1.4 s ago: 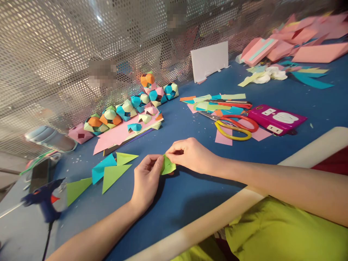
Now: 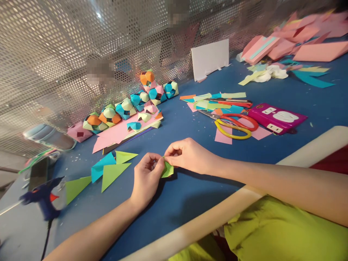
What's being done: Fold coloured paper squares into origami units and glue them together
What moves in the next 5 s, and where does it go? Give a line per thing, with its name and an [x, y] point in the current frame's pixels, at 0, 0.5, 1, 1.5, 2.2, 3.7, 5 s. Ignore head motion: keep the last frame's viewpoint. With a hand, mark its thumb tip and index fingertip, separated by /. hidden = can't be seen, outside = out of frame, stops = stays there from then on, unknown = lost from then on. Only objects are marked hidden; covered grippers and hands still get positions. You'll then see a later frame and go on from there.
lime green origami paper: [167, 169] [171, 165] [164, 161] [164, 164] [164, 166] [166, 167] [165, 161]
left hand: [164, 159]/[162, 163] [171, 160]/[168, 158] [164, 158]/[159, 159] [164, 161]/[162, 159] [165, 161]/[162, 162] [166, 157]/[168, 159] [157, 153]/[162, 153]
right hand: [167, 159]/[166, 163] [171, 156]/[174, 159] [170, 160]/[174, 162] [168, 158]/[170, 161] [167, 158]/[165, 161] [170, 156]/[170, 163] [169, 151]/[169, 158]

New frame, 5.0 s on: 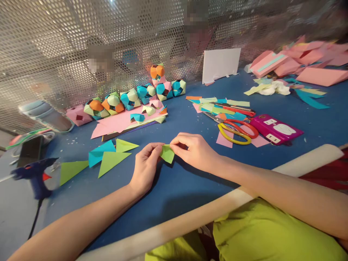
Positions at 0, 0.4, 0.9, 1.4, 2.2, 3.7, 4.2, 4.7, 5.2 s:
lime green origami paper: [167, 154] [170, 158] [172, 157] [169, 153] [157, 143] [163, 146] [166, 145] [168, 148] [163, 151]
small folded light green origami unit: [160, 120] [160, 120] [160, 120] [160, 120] [159, 120] [161, 137] hidden hidden hidden
left hand: [161, 146]/[165, 146] [167, 149]/[171, 148] [169, 150]/[168, 151] [167, 150]/[163, 153] [156, 141]/[150, 144] [161, 143]/[158, 144] [160, 142]/[160, 140] [164, 143]/[165, 143] [162, 147]/[158, 146]
right hand: [173, 145]/[172, 151] [173, 148]/[173, 156] [173, 148]/[175, 155] [172, 148]/[176, 154] [165, 123]/[159, 119] [166, 142]/[168, 145] [171, 139]/[170, 141] [170, 138]/[170, 141] [165, 146]/[165, 137]

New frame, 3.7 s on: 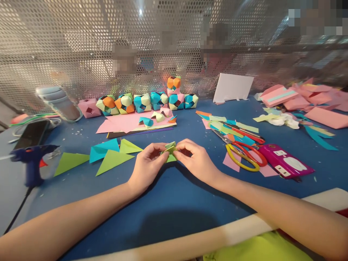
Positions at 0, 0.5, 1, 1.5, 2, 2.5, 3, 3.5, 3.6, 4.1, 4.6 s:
lime green origami paper: [171, 156] [174, 155] [176, 158] [170, 161] [173, 162] [173, 165] [169, 164] [170, 163] [166, 158] [166, 158] [170, 159]
left hand: [170, 153]/[166, 153] [169, 151]/[168, 149] [173, 153]/[173, 152] [170, 156]/[166, 154] [173, 156]/[171, 156] [171, 161]/[171, 161] [169, 164]/[165, 164] [172, 162]/[169, 162] [169, 159]/[164, 159] [168, 155]/[160, 156] [172, 156]/[167, 157]
right hand: [175, 152]/[176, 155] [179, 150]/[178, 152] [179, 148]/[178, 152] [173, 156]/[175, 147] [174, 155]/[178, 160] [173, 157]/[174, 163] [174, 159]/[180, 168] [174, 156]/[177, 164] [173, 158]/[175, 161] [175, 156]/[180, 166] [176, 154]/[181, 162]

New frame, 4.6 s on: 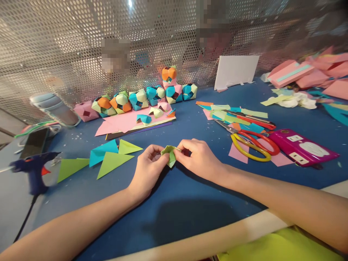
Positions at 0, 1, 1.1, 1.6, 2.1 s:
right hand: [175, 151]/[182, 158] [173, 155]/[180, 163] [173, 154]/[180, 163] [173, 155]/[178, 162] [170, 156]/[177, 161]

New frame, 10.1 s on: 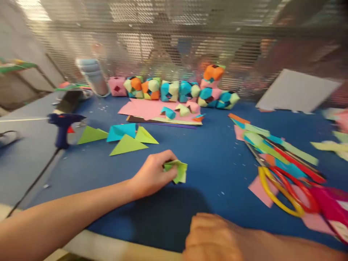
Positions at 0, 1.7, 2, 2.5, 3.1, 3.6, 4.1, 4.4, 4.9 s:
lime green origami paper: [178, 171] [134, 139] [139, 143] [143, 147] stops
left hand: [174, 170]/[176, 171] [133, 139]/[127, 140] [138, 143]/[133, 144] [144, 144]/[142, 145] [142, 147]/[140, 146] [141, 147]/[143, 140] [141, 146]/[139, 143] [146, 147]/[146, 144] [141, 138]/[146, 142]
right hand: outside [140, 129]/[143, 129] [141, 142]/[146, 148] [145, 142]/[151, 148] [146, 140]/[150, 145] [145, 140]/[147, 144] [147, 140]/[153, 146] [145, 142]/[148, 146] [146, 140]/[147, 146]

